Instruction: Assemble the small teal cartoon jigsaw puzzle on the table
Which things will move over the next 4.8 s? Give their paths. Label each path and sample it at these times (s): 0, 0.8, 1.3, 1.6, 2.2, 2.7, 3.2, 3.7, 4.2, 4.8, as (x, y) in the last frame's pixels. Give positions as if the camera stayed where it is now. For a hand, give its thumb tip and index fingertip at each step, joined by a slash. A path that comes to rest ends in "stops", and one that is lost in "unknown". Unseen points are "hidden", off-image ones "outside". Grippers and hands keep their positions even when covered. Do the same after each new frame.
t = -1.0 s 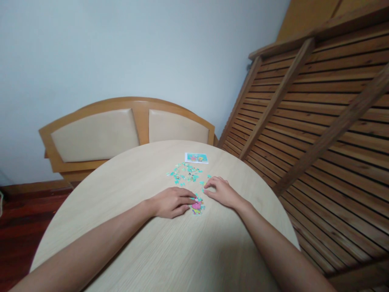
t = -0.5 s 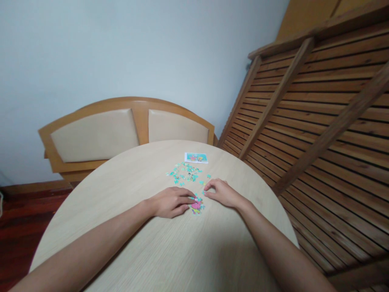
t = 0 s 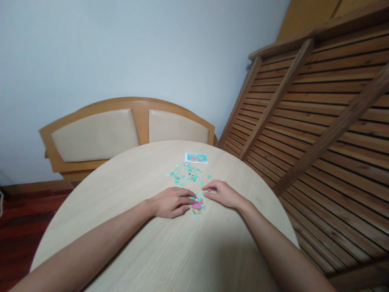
small teal puzzle piece: (203, 191) (199, 192) (192, 193) (192, 197) (192, 199) (192, 198) (193, 198) hidden hidden hidden
left hand: (188, 208)/(198, 206) (189, 194)/(192, 195) (190, 196)/(192, 196) (188, 198)/(192, 198) (189, 199)/(192, 200) (189, 200)/(191, 201) (190, 200)/(190, 201) (189, 204)/(196, 203) (183, 193)/(189, 194) (177, 185)/(181, 178)
right hand: (204, 194)/(202, 191) (198, 194)/(196, 191) (191, 197)/(194, 193) (194, 208)/(194, 200) (194, 208)/(192, 201) (194, 208)/(192, 202) (195, 206)/(194, 200) (207, 188)/(201, 183) (203, 189)/(196, 184) (203, 187)/(196, 185)

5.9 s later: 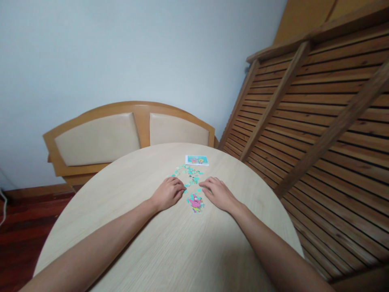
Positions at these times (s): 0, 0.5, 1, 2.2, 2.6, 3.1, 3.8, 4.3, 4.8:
partly assembled pink and teal puzzle section: (196, 204) (189, 215) (191, 215) (194, 211) stops
small teal puzzle piece: (199, 190) hidden hidden (199, 196) (198, 198) stops
left hand: (183, 191)/(187, 191) (186, 196)/(192, 195) (191, 213)/(196, 210) (188, 218)/(195, 213) stops
right hand: (203, 190)/(198, 186) (192, 207)/(189, 192) (198, 197)/(193, 191) (201, 198)/(198, 196) (202, 199)/(199, 197) (203, 201)/(201, 197) (200, 197)/(197, 198) stops

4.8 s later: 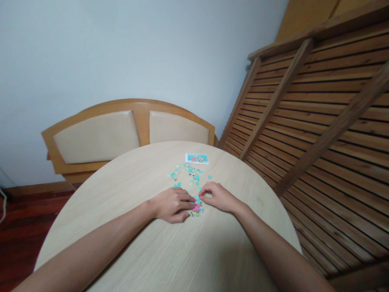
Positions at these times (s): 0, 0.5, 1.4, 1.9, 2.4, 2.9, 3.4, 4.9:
right hand: (201, 197)/(199, 198) (200, 191)/(197, 186) (203, 186)/(201, 186) (200, 186)/(199, 185) (199, 186)/(199, 185) (199, 186)/(197, 184) (202, 183)/(200, 184) (201, 195)/(201, 196)

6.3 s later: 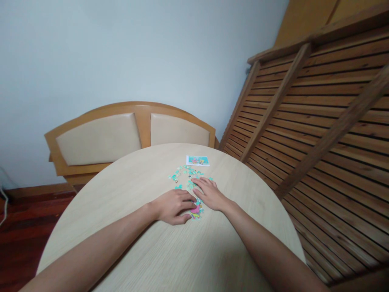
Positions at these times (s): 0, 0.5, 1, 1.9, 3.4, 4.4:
right hand: (193, 191)/(191, 181) (196, 186)/(196, 176) (202, 190)/(196, 177) (207, 198)/(205, 197) (206, 212)/(204, 207) (201, 212)/(202, 206)

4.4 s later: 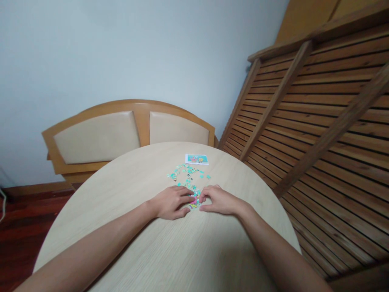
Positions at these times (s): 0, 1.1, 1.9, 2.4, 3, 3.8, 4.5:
right hand: (200, 210)/(200, 204) (198, 212)/(198, 204) (201, 207)/(204, 211) (203, 207)/(205, 211) (198, 183)/(195, 176) (198, 173)/(192, 168) (200, 174)/(199, 174)

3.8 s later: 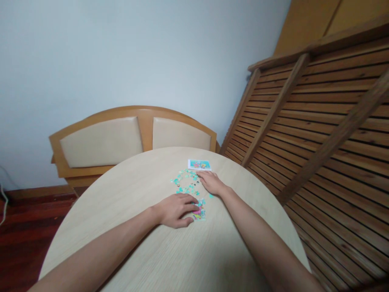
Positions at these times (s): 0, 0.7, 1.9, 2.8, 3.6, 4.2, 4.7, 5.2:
partly assembled pink and teal puzzle section: (199, 211) (199, 212) (201, 218) (200, 218) (200, 218) (195, 222) stops
small teal and white puzzle piece: hidden hidden (173, 182) hidden (171, 183) (180, 186) (193, 201) (197, 204)
left hand: (192, 222)/(201, 213) (192, 222)/(201, 213) (195, 221)/(203, 218) (182, 190)/(184, 187) (171, 184)/(171, 186) (182, 190)/(180, 189) (198, 202)/(192, 197) (195, 216)/(196, 201)
right hand: (201, 179)/(195, 174) (203, 180)/(202, 180) (206, 196)/(201, 196) (215, 194)/(210, 189) (211, 199)/(206, 194) (201, 216)/(197, 212) (193, 203)/(193, 197) (199, 205)/(196, 204)

